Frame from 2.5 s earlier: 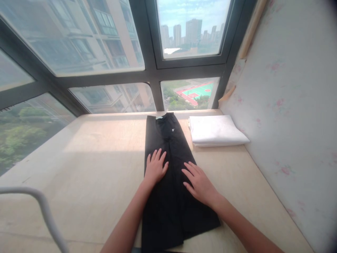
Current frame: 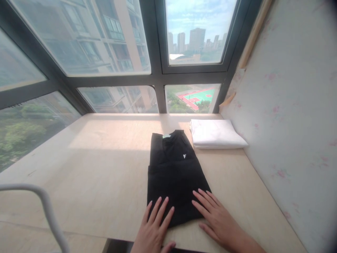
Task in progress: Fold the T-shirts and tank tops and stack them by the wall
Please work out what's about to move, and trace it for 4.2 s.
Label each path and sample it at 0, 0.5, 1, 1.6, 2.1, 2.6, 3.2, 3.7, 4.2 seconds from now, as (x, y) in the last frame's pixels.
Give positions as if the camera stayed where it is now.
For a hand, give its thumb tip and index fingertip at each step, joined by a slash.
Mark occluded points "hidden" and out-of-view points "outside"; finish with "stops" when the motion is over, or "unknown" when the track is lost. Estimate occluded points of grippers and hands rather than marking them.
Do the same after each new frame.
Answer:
black top with small white logo: (174, 179) (180, 200) (180, 210) (177, 194) (176, 192) (194, 201) (198, 197) (200, 210) (220, 135)
right hand: (201, 225)/(191, 203) outside/(204, 245) (221, 194)/(221, 171) (193, 160)/(189, 151) (183, 172)/(181, 160) (202, 181)/(201, 167) (233, 205)/(233, 193) (235, 210)/(232, 204) (253, 123)/(249, 125)

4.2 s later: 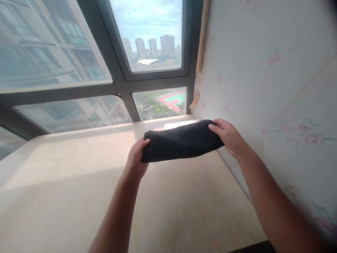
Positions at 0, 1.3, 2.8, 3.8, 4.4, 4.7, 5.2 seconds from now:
black top with small white logo: (182, 142) (186, 133) stops
right hand: (208, 125)/(207, 127) (157, 184)/(154, 188) (163, 199)/(157, 201) stops

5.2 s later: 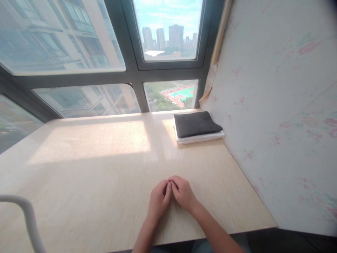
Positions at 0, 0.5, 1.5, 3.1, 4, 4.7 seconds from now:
black top with small white logo: (196, 124) (196, 124) (194, 124) (120, 183) (150, 177) (154, 176)
right hand: (173, 183)/(167, 185) (184, 160)/(180, 163) (200, 124)/(197, 124) (139, 114)/(136, 120) (134, 135)/(131, 140) (191, 152)/(188, 153)

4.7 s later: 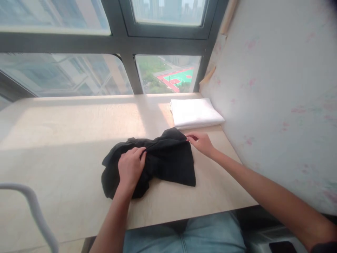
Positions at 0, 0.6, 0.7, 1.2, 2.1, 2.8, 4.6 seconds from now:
black top with small white logo: (150, 162) (80, 167) (67, 168) (63, 167) (40, 188) stops
plain white T-shirt: (195, 112) (195, 112) (195, 112) (195, 112) (190, 111) (192, 113) (166, 168)
right hand: (189, 138)/(186, 138) (190, 144)/(187, 144) (190, 144)/(187, 144) (201, 117)/(196, 114) (203, 105)/(200, 106) (203, 111)/(201, 114) (193, 95)/(181, 97)

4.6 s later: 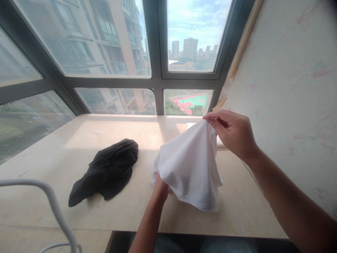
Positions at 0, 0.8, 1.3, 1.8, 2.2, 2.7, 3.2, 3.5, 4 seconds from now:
plain white T-shirt: (190, 167) (180, 172) (159, 162) (109, 160) (108, 159) (109, 165) stops
cream top: hidden (219, 130) (219, 130) (219, 130) (219, 130) (219, 130) (210, 128) (210, 127) (218, 114)
left hand: (171, 165)/(171, 163) (176, 178)/(162, 157) (152, 160)/(146, 153) (122, 166)/(113, 164) (123, 168)/(116, 160) (177, 169)/(179, 169) stops
right hand: (211, 119)/(204, 120) (193, 132)/(188, 131) (220, 162)/(216, 162) (220, 162)/(215, 162) (219, 162)/(214, 162) (212, 136)/(207, 132) (213, 132)/(212, 134) (217, 124)/(215, 124) (221, 97)/(216, 99)

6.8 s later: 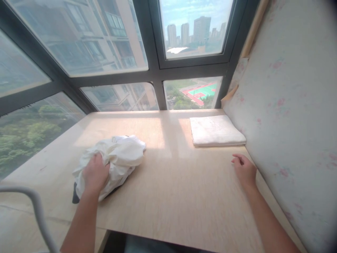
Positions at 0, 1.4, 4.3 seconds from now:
cream top: (111, 163) (103, 168) (103, 168)
white T-shirt with striped trim: (216, 131) (211, 130) (197, 179)
left hand: (108, 160)/(99, 153) (172, 166)/(168, 155) (178, 168)/(180, 164)
right hand: (236, 159)/(232, 156) (217, 129)/(215, 129) (236, 84)/(224, 76)

